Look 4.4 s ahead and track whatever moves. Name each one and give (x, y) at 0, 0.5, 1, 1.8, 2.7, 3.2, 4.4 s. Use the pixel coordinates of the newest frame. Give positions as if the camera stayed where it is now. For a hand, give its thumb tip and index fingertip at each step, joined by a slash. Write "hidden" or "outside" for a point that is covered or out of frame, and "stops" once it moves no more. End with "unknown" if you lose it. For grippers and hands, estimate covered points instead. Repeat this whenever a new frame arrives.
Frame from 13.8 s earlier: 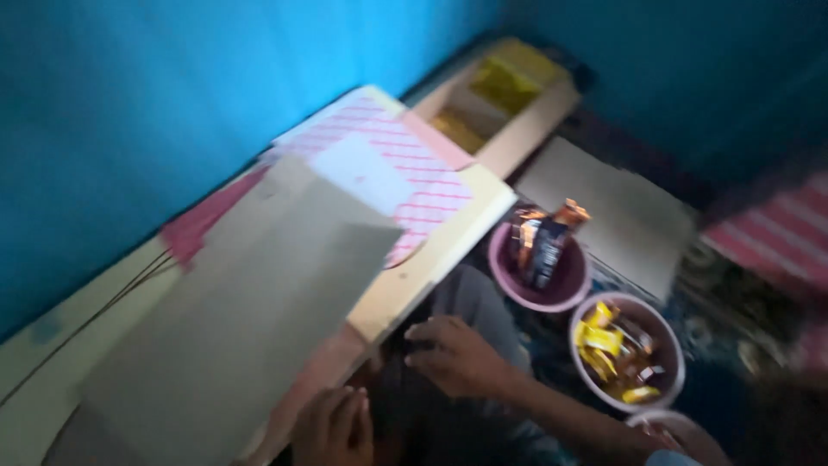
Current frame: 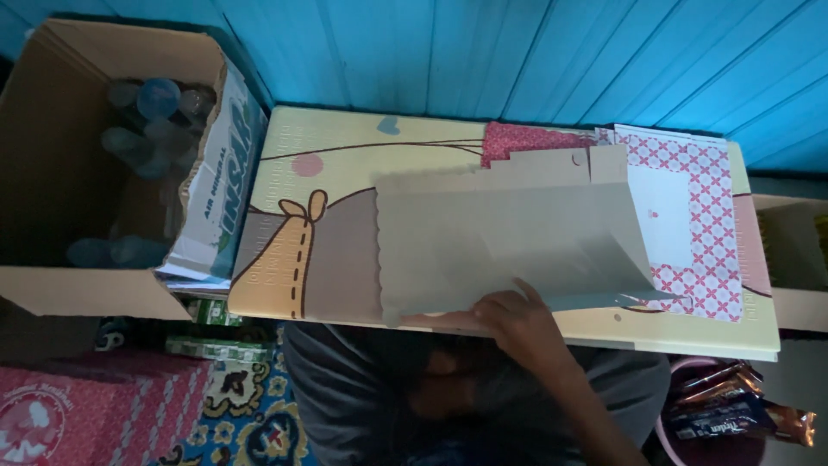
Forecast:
right hand: (477, 320)/(478, 310) (479, 312)/(481, 304) (492, 303)/(489, 295) (488, 298)/(487, 298) (481, 299)/(484, 300) (469, 299)/(472, 304) (455, 314)/(462, 299)

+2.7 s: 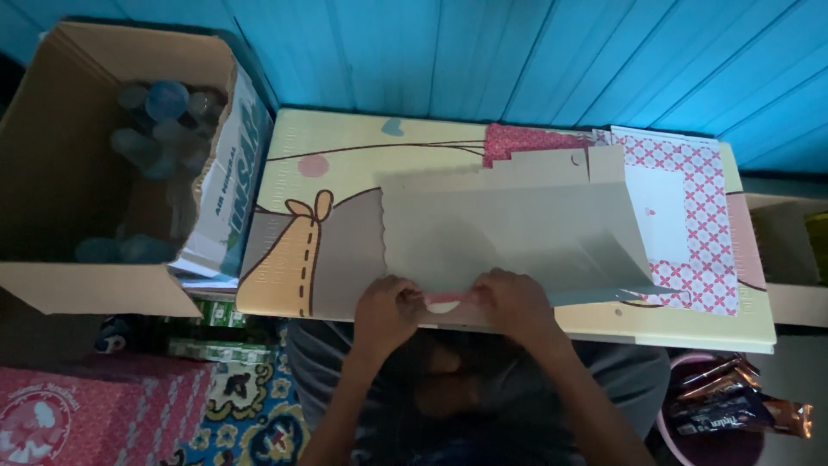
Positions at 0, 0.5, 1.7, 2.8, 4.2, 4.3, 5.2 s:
right hand: (478, 293)/(481, 295) (466, 293)/(469, 299) (453, 308)/(459, 293) (486, 289)/(483, 294) (463, 303)/(459, 295) (464, 303)/(460, 292) (482, 296)/(480, 292)

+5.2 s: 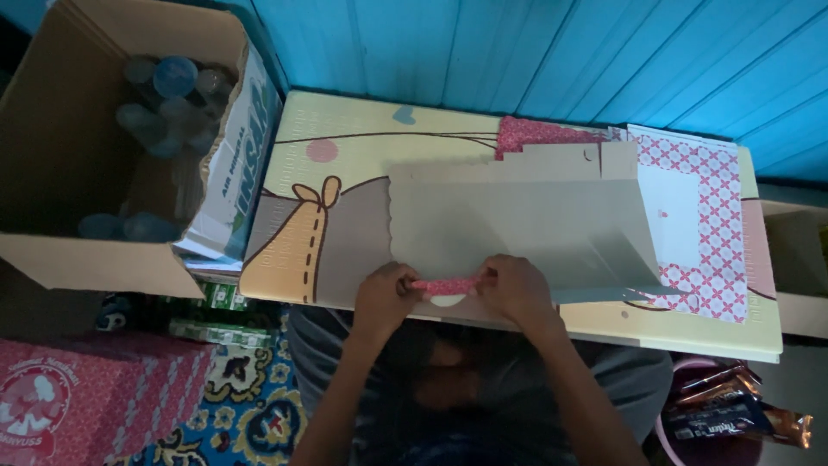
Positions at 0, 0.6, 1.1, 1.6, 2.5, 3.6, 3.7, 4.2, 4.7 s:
flat cardboard box blank, grey inside and pink outside: (521, 230) (519, 230) (511, 228) (512, 225) (508, 220) (518, 229) (520, 230) (520, 231) (522, 236)
left hand: (420, 292)/(418, 284) (419, 290)/(416, 282) (472, 297)/(477, 285) (471, 307)/(473, 297) (466, 301)/(470, 292) (459, 296)/(459, 287) (446, 295)/(445, 287) (435, 282)/(435, 284) (419, 293)/(420, 294)
right hand: (487, 286)/(484, 282) (492, 281)/(487, 278) (546, 293)/(549, 281) (519, 315)/(520, 302) (519, 270)/(515, 266) (484, 308)/(492, 284) (477, 304)/(484, 291) (479, 284)/(479, 287) (475, 290)/(474, 290)

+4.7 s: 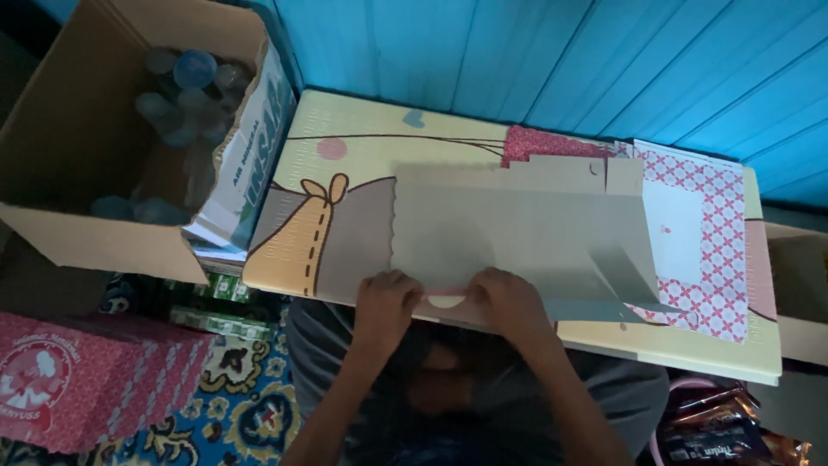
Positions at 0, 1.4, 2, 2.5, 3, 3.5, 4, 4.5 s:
left hand: (419, 290)/(420, 292) (418, 294)/(422, 292) (411, 286)/(414, 284) (409, 283)/(413, 285) (416, 284)/(415, 280) (419, 287)/(409, 279) stops
right hand: (474, 291)/(474, 291) (455, 291)/(457, 296) (439, 298)/(441, 291) (438, 295)/(442, 290) (451, 293)/(452, 287) (466, 288)/(465, 287) (485, 285)/(481, 284) (490, 287)/(493, 285)

